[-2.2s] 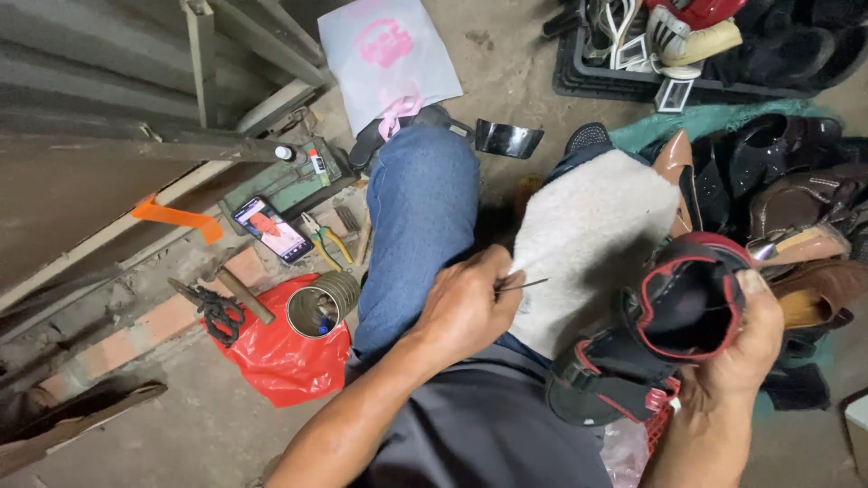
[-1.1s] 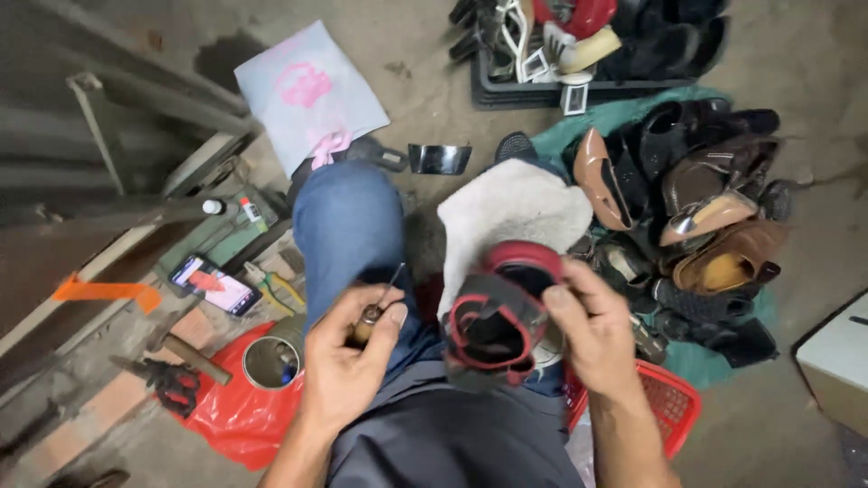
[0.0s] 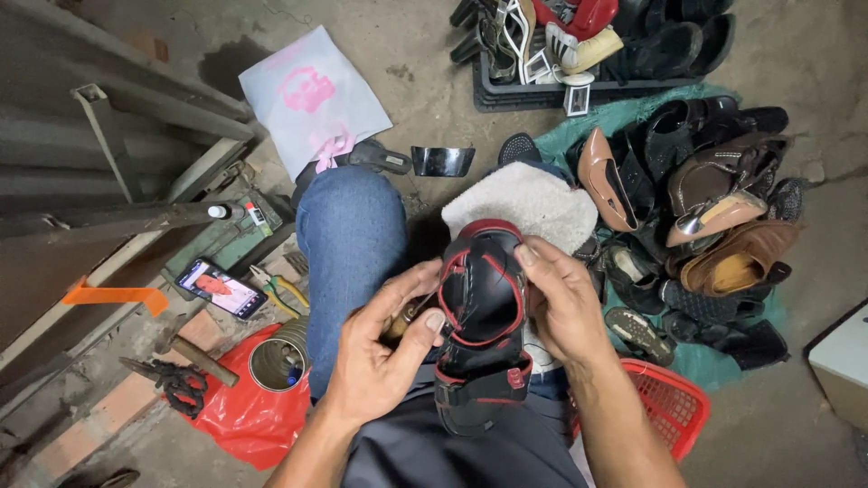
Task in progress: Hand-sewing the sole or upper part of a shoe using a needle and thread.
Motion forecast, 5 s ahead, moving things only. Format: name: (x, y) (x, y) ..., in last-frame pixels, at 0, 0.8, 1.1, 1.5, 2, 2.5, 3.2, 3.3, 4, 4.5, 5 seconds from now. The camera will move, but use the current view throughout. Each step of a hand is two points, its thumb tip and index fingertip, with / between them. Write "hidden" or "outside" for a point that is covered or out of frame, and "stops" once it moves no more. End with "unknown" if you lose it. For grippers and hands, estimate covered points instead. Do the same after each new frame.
black and red sandal: (483, 325) (484, 341) (489, 343) (487, 344) (493, 304) (440, 262) (447, 256) (450, 253) (445, 274) (438, 278) (444, 264)
wooden-handled sewing awl: (407, 317) (462, 315) (483, 303) (487, 299) (502, 295) (421, 256) (456, 237) (457, 235) (432, 253) hidden hidden
black sewing thread: hidden hidden hidden hidden hidden (556, 349) (556, 349) (556, 349) (556, 349) (510, 334) (510, 307)
left hand: (436, 319)/(432, 271) (440, 371)/(445, 311) (441, 356)/(467, 314) (443, 359)/(467, 311) (454, 347)/(485, 303) (385, 284)/(415, 256) (423, 246)/(458, 228) (431, 243)/(462, 228) (406, 260)/(430, 256) (418, 261)/(415, 266) (410, 265)/(421, 248)
right hand: (520, 251)/(507, 258) (503, 300)/(484, 270) (506, 306)/(492, 273) (506, 310)/(493, 279) (510, 312)/(522, 266) (420, 284)/(473, 246) (423, 290)/(477, 258) (426, 285)/(477, 257) (576, 244)/(597, 230) (530, 308)/(516, 306) (491, 267)/(484, 230)

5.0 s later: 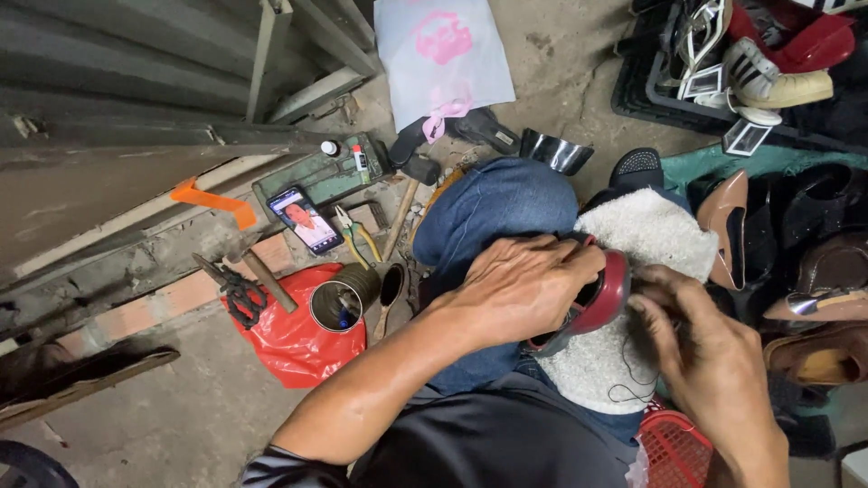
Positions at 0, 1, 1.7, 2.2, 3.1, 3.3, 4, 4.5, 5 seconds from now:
black and red sandal: (594, 298) (571, 296) (589, 304) (581, 304) (603, 298) (599, 297) (600, 302) (594, 304) (616, 308)
wooden-handled sewing awl: hidden (544, 274) (507, 293) (531, 292) (588, 319) (593, 306) (527, 325) (400, 258) (563, 355)
black sewing thread: (628, 352) (643, 374) (650, 299) (642, 321) (639, 280) (638, 271) (671, 281) (501, 273) (676, 299)
left hand: (551, 285)/(574, 274) (567, 302)/(535, 259) (546, 317)/(505, 285) (557, 309)/(552, 283) (587, 305)/(559, 323) (585, 296)/(568, 300) (563, 335)/(560, 348) (417, 292)/(424, 271) (547, 316)/(576, 322)
right hand: (639, 315)/(644, 273) (651, 314)/(641, 285) (694, 305)/(674, 307) (682, 366)/(679, 338) (596, 327)/(637, 265) (597, 329)/(642, 265) (608, 331)/(655, 265) (606, 334)/(654, 265) (706, 294)/(717, 335)

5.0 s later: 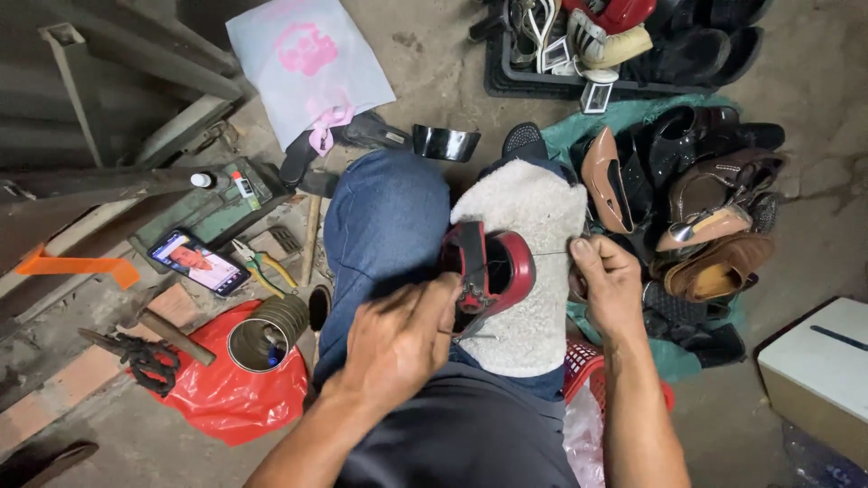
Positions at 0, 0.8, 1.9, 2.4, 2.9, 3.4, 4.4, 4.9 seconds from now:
black and red sandal: (486, 275) (489, 267) (520, 303) (528, 292) (526, 292) (482, 288) (484, 264) (480, 266)
wooden-handled sewing awl: (448, 332) (480, 327) (522, 284) (548, 264) (551, 260) (464, 244) (466, 233) hidden
black sewing thread: (549, 253) (556, 285) (374, 234) (374, 234) (374, 234) hidden hidden hidden
left hand: (426, 299)/(453, 297) (477, 302)/(505, 277) (482, 334)/(513, 289) (508, 316)/(542, 274) (508, 309)/(540, 273) (425, 268)/(453, 245) (455, 244)/(457, 239) (466, 235)/(455, 245)
right hand: (575, 243)/(594, 277) (581, 285)/(576, 286) (569, 277)/(556, 279) (566, 278)/(554, 279) (563, 276)/(553, 281) (471, 274)/(503, 254) (549, 237)/(557, 220) (519, 254)/(503, 257)

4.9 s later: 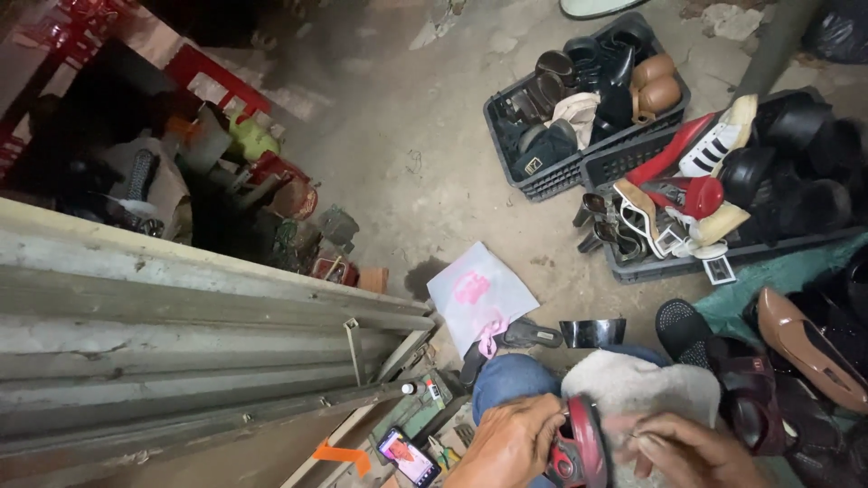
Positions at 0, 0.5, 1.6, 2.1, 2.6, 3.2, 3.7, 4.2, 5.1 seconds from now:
black and red sandal: (579, 445) (570, 480) (587, 470) (582, 478) (575, 467) (586, 474) (594, 474) (600, 479) (601, 470)
wooden-handled sewing awl: hidden hidden hidden (536, 435) (486, 455) (530, 439) (522, 451) (509, 440) (539, 449)
black sewing thread: hidden hidden (649, 410) (543, 436) (520, 450) (547, 432) (552, 450) (551, 448) (561, 447)
left hand: (560, 416)/(553, 425) (520, 438)/(532, 438) (563, 420)/(567, 421) (561, 448)/(508, 429) (529, 475)/(496, 437) (580, 453)/(529, 380) (569, 477)/(538, 389) (536, 436)/(529, 435) (572, 449)/(572, 438)
right hand: (645, 439)/(632, 443) (593, 456)/(575, 442) (676, 451)/(576, 396) (627, 433)/(567, 411) (607, 434)/(572, 395) (640, 407)/(634, 436) (582, 453)/(606, 401) (600, 454)/(632, 448) (604, 466)/(616, 436)

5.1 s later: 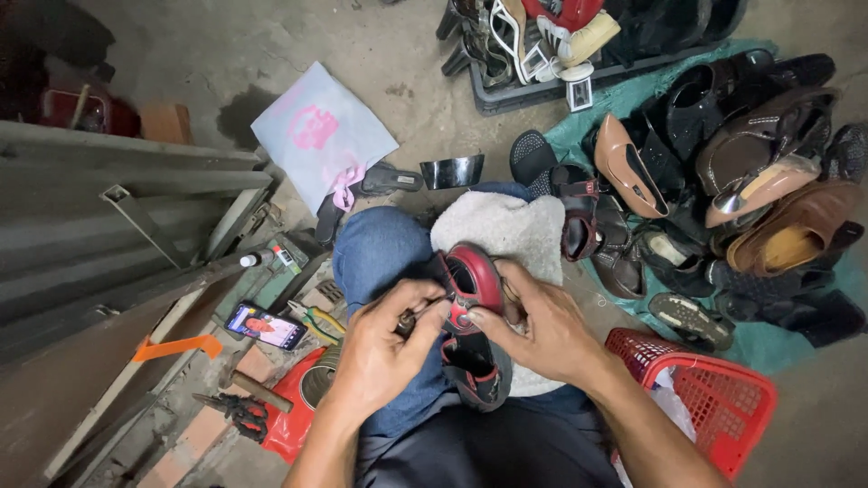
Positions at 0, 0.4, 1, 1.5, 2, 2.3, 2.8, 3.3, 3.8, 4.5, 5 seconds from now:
black and red sandal: (472, 323) (475, 323) (471, 324) (461, 319) (461, 317) (459, 309) (461, 315) (456, 324) (460, 319) (467, 316) (492, 323)
wooden-handled sewing awl: (410, 319) (436, 301) (426, 280) (228, 390) (423, 293) (409, 337) (418, 345) (412, 344) (414, 340) (404, 346) (430, 305)
black sewing thread: (431, 306) (433, 300) (436, 293) (374, 327) (516, 274) (515, 280) (580, 257) (518, 264) hidden hidden hidden
left hand: (445, 312)/(444, 298) (439, 298)/(423, 322) (446, 281)/(442, 282) (261, 368)/(265, 381) (413, 297)/(416, 288) (437, 316)/(456, 304) (441, 324)/(457, 298) (431, 332)/(443, 296) (436, 330)/(446, 294) (420, 332)/(428, 305) (413, 365)/(410, 314)
right hand: (474, 317)/(484, 284) (476, 322)/(486, 286) (475, 323)/(491, 277) (467, 320)/(484, 275) (474, 333)/(499, 278) (515, 277)/(534, 299) (622, 229)/(627, 239) (496, 290)/(500, 284) (473, 315)/(500, 292) (456, 332)/(495, 303) (506, 314)/(491, 267)

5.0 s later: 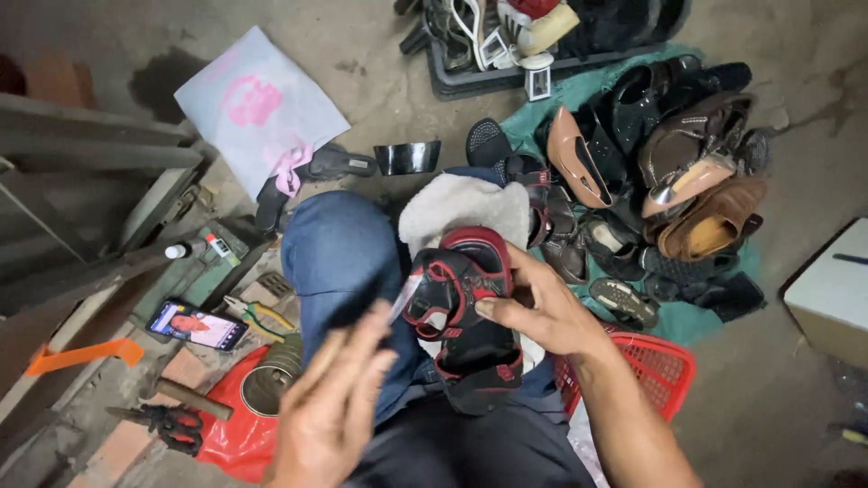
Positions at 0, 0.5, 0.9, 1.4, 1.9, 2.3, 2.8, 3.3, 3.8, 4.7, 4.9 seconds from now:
black and red sandal: (464, 314) (477, 314) (475, 314) (431, 301) (425, 288) (386, 302) (398, 302) (406, 294) (410, 291) (412, 286) (409, 282)
wooden-handled sewing awl: (403, 298) (468, 274) (469, 272) (401, 275) (406, 262) (389, 274) (368, 289) (369, 276) (369, 278) (397, 257) hidden
left hand: (385, 364)/(382, 309) (432, 328)/(459, 287) (433, 327)/(457, 286) (357, 312)/(388, 278) (380, 272)/(409, 244) (346, 288)/(357, 277) (365, 294)/(372, 286) (389, 286)/(348, 304) (393, 283)/(343, 310) (367, 282)/(396, 259) (372, 270)/(401, 252)
right hand: (479, 304)/(461, 257) (480, 302)/(473, 273) (477, 299)/(467, 264) (415, 311)/(449, 284) (408, 294)/(440, 274) (351, 355)/(409, 276) (364, 332)/(421, 273) (394, 303)/(425, 263) (399, 303)/(428, 262) (401, 291)/(433, 274) (401, 283)/(435, 270)

